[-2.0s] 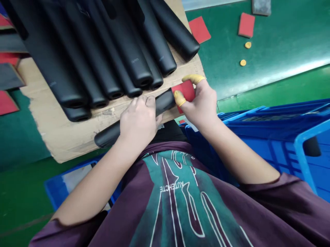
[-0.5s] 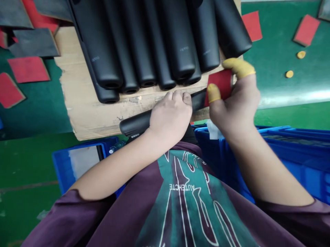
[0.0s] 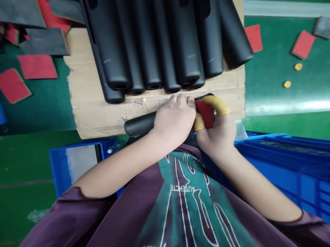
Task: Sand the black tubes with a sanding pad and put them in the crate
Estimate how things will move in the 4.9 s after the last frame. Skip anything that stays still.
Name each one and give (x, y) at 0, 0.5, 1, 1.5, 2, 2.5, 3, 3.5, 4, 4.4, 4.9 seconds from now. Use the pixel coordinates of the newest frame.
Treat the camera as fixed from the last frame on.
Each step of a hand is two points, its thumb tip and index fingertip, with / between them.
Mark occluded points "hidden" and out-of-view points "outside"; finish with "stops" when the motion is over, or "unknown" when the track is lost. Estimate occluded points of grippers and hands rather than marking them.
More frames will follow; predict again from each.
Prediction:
red and gray sanding pad: (205, 114) (223, 98) (242, 98) (217, 102) (247, 103) (218, 98) (214, 91) (202, 102) (211, 100) (199, 108) (212, 98)
left hand: (185, 109)/(187, 104) (185, 111)/(187, 103) (186, 114)/(187, 100) (186, 114)/(186, 99) (186, 116)/(185, 101) (186, 115)/(186, 100) (187, 114)/(187, 99) (186, 114)/(186, 101) (185, 113)/(186, 101) (185, 113)/(186, 102) (188, 114)/(185, 99)
right hand: (203, 107)/(210, 88) (208, 105)/(218, 84) (234, 96)/(252, 75) (198, 115)/(216, 84) (277, 87)/(218, 89) (217, 107)/(211, 97) (210, 104)/(204, 94) (205, 108)/(201, 97) (209, 105)/(202, 94) (203, 110)/(199, 100) (218, 103)/(216, 93)

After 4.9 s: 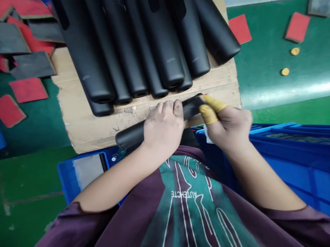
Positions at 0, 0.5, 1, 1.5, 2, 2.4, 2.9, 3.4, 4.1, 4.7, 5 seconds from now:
black slotted tube: (161, 121) (162, 122) (163, 124) (163, 124) (163, 123) (162, 124) (164, 123) (173, 116) (167, 117) (170, 124) (176, 125)
red and gray sanding pad: (201, 101) (204, 99) (190, 114) (200, 103) (201, 100) (203, 99) (208, 101) (218, 88) (211, 89) (214, 88) (149, 144)
left hand: (180, 119)/(176, 104) (176, 119)/(175, 105) (175, 119)/(175, 108) (177, 120)/(176, 108) (176, 120)/(176, 108) (176, 121)/(175, 108) (165, 132)/(153, 117) (167, 127)/(158, 116) (124, 133)/(123, 124) (142, 157)/(149, 151) (154, 147)/(145, 159)
right hand: (208, 106)/(204, 94) (195, 111)/(192, 101) (195, 116)/(190, 105) (196, 110)/(195, 98) (196, 114)/(196, 103) (199, 111)/(197, 100) (213, 106)/(206, 96) (203, 104)/(197, 94) (210, 96)/(206, 87) (213, 94)/(207, 85) (154, 155)/(147, 136)

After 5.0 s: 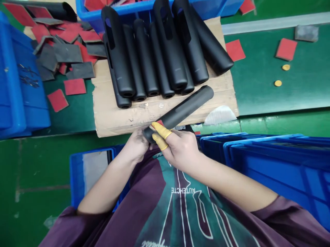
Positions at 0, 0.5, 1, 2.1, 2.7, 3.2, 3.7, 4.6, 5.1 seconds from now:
black slotted tube: (179, 113) (180, 115) (182, 115) (185, 114) (185, 115) (183, 111) (186, 116) (183, 121) (185, 117)
red and gray sanding pad: (157, 126) (162, 128) (164, 128) (167, 124) (178, 120) (160, 129) (184, 108) (218, 95) (245, 90)
left hand: (161, 128)/(153, 139) (156, 140)/(164, 133) (144, 134)/(156, 120) (165, 131)/(160, 134) (167, 136)/(171, 126) (163, 134)/(169, 130) (151, 136)/(164, 123) (166, 139)/(171, 123) (164, 135)/(159, 124)
right hand: (161, 133)/(156, 122) (168, 131)/(163, 120) (171, 127)/(167, 117) (171, 129)/(167, 119) (187, 120)/(181, 111) (166, 134)/(161, 124) (184, 112)/(181, 105) (212, 103)/(207, 96) (244, 88)/(239, 78)

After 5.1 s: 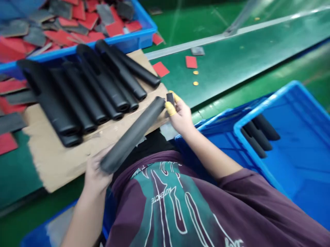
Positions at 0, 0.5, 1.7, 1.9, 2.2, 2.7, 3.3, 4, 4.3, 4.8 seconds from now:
black slotted tube: (134, 134) (220, 118) (252, 140) (251, 139) (255, 136) (255, 136) hidden hidden hidden hidden
red and gray sanding pad: (171, 99) (307, 93) (235, 126) (236, 125) (238, 125) (258, 117) (177, 55) (158, 67) (164, 69) (156, 91)
black slotted tube: (137, 68) (137, 68) (137, 68) (137, 68) (137, 68) (137, 68) (137, 68) (140, 62) (144, 65) (123, 102)
left hand: (122, 157)/(116, 149) (169, 151)/(162, 147) (183, 136)/(173, 131) (187, 134)/(177, 130) (191, 132)/(181, 130) (187, 132)/(181, 129) (158, 128)/(155, 127) (154, 132)/(155, 128) (154, 134)/(155, 129) (138, 143)/(141, 133)
right hand: (166, 100)/(166, 91) (319, 64)/(248, 61) (231, 134)/(234, 120) (231, 131)/(234, 119) (234, 129)/(234, 118) (257, 118)/(251, 112) (169, 67)/(169, 55) (153, 78)/(154, 66) (156, 81)/(156, 74) (148, 108)/(146, 100)

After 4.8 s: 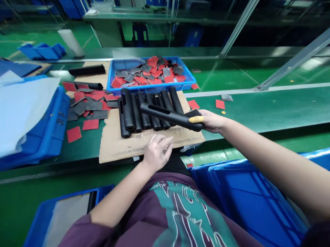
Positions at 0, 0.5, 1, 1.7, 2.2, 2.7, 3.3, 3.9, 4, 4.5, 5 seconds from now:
red and gray sanding pad: (193, 115) (184, 127) (188, 130) (179, 134) (181, 134) (181, 131) (177, 136) (180, 128) (180, 132) (178, 129) (180, 139)
black slotted tube: (171, 117) (146, 143) (147, 145) (155, 145) (157, 144) stops
left hand: (171, 145)/(174, 140) (150, 145)/(152, 130) (159, 146)/(156, 136) (171, 144)/(167, 134) (172, 144)/(167, 134) (172, 143)/(168, 135) stops
right hand: (187, 123)/(184, 119) (184, 109)/(171, 127) (185, 118)/(175, 127) (175, 135)/(175, 124) (178, 135)/(176, 123) (178, 134)/(174, 124) (177, 134)/(173, 125) (177, 132)/(175, 125) (177, 133)/(174, 124) (177, 133)/(174, 126) (177, 134)/(174, 128)

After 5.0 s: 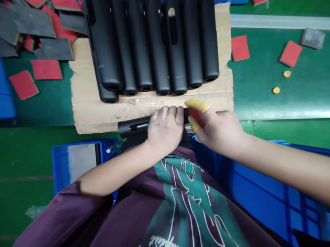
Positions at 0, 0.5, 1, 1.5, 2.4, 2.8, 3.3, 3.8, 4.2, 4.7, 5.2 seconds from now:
red and gray sanding pad: (195, 116) (196, 99) (193, 115) (195, 111) (193, 111) (192, 112) (193, 118) (198, 102) (217, 104) (237, 89) (225, 104)
right hand: (194, 109)/(189, 94) (193, 108)/(192, 93) (190, 110)/(190, 96) (192, 107)/(192, 93) (192, 112)/(187, 88) (191, 112)/(188, 94) (192, 112)/(191, 97) (193, 111)/(192, 96) (213, 102)/(208, 86) (219, 101)/(219, 120) (219, 111)/(206, 102)

